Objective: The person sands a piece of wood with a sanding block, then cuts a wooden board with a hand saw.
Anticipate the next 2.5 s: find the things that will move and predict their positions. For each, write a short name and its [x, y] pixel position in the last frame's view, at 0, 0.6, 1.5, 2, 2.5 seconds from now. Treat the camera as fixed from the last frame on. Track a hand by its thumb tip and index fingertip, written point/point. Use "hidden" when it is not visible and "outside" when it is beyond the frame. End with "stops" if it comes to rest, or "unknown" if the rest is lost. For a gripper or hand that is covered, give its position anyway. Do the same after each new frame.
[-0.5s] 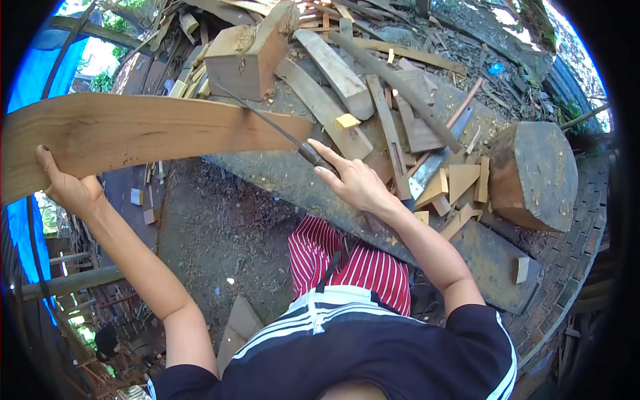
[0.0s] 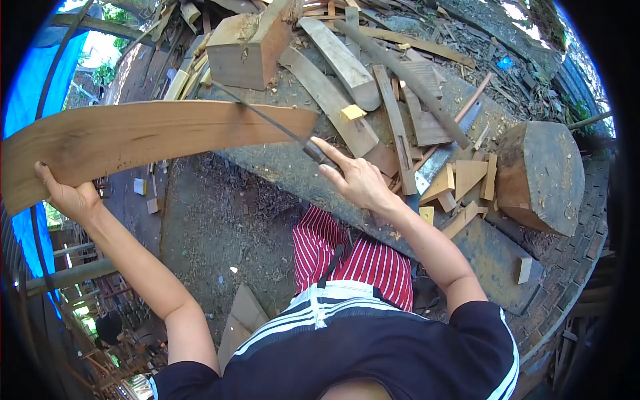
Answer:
long curved wooden board: [150, 133] [151, 148] [131, 174] [159, 263] [303, 85]
long-handled machete with curved blade: [314, 152] [352, 156] [371, 159] [363, 188] [363, 188]
left hand: [40, 167]/[41, 154] [48, 187]/[49, 175] [44, 223]/[45, 203] [63, 356]/[53, 346] [193, 208]/[201, 199]
right hand: [327, 168]/[322, 139] [348, 166]/[350, 145] [376, 173]/[379, 153] [292, 159]/[274, 181] [350, 58]/[346, 51]

